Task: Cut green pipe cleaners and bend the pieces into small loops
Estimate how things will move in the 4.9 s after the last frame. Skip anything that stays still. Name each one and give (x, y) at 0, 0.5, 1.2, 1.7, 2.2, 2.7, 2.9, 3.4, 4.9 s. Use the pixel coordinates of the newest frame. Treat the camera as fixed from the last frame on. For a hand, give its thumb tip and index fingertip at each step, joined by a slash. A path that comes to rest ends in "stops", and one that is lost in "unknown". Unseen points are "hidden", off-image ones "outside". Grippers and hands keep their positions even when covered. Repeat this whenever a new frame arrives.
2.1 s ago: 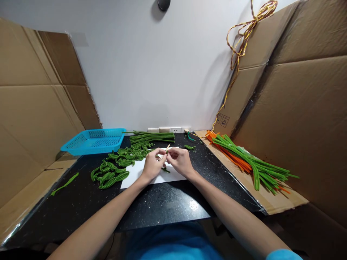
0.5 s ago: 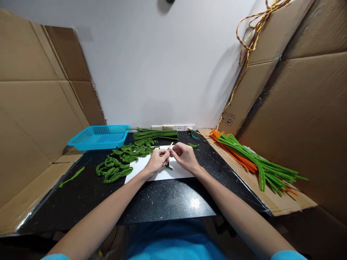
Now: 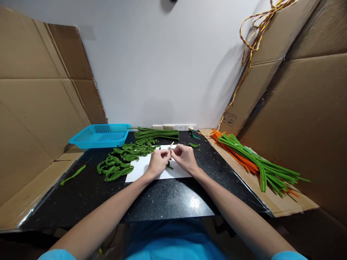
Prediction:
right hand: (172, 151)/(175, 156) (170, 152)/(174, 158) (171, 150)/(168, 151) (173, 150)/(169, 148) (174, 148)/(172, 149) (172, 152)/(170, 152) (172, 153)/(170, 153) (172, 151)/(169, 149) (171, 154)/(170, 153)

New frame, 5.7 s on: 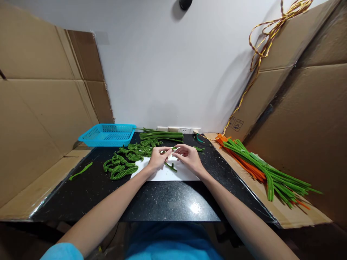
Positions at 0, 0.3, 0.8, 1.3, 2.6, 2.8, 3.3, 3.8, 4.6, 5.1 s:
left hand: (174, 149)/(174, 150) (176, 149)/(175, 150) (175, 148)/(175, 152) (174, 150)/(174, 155) (178, 154)/(177, 157) (178, 154)/(178, 157) (177, 152)/(178, 152) (177, 155)/(178, 159) (174, 153)/(174, 156) (173, 156)/(175, 157)

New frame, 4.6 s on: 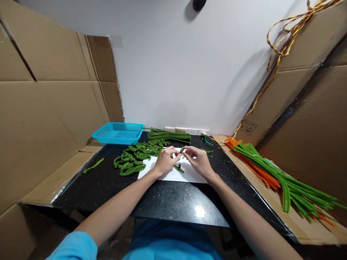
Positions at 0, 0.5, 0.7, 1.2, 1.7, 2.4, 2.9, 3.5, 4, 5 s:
small green pipe cleaner loop: (182, 151) (182, 153) (181, 154) (176, 151) (170, 146) (170, 149) stops
short green pipe cleaner piece: (179, 169) (179, 169) (179, 169) (179, 169) (179, 169) (179, 169) (180, 173) (181, 163) stops
left hand: (181, 154)/(182, 156) (181, 156)/(182, 157) (180, 155)/(182, 154) (178, 152)/(180, 151) (174, 145)/(173, 144) (173, 158)/(177, 159) (169, 168)/(173, 168) (173, 165)/(178, 164) (177, 167)/(178, 167) (184, 166)/(184, 165)
right hand: (183, 152)/(182, 149) (184, 153)/(179, 151) (184, 153)/(178, 152) (184, 156)/(176, 147) (193, 149)/(189, 145) (192, 152)/(191, 156) (193, 151)/(196, 152) (186, 157)/(187, 154) (188, 149)/(186, 149) (177, 137)/(177, 139)

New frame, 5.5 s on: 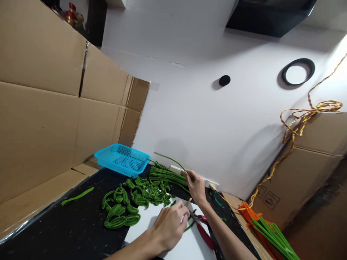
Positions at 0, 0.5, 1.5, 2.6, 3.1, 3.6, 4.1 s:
long green pipe cleaner: (176, 162) (179, 221) (180, 223) (182, 223) (178, 220) (180, 217) (177, 211)
left hand: (187, 215)/(189, 219) (190, 196)/(189, 202) (183, 194)/(182, 194) (187, 197)/(185, 202) (183, 194)/(181, 202) (184, 195)/(174, 192) (185, 197)/(178, 190)
right hand: (187, 173)/(184, 174) (200, 200)/(195, 197) (183, 216)/(178, 221) (183, 216)/(180, 227) (178, 223)/(175, 230) (183, 218)/(179, 220) (179, 222)/(173, 219)

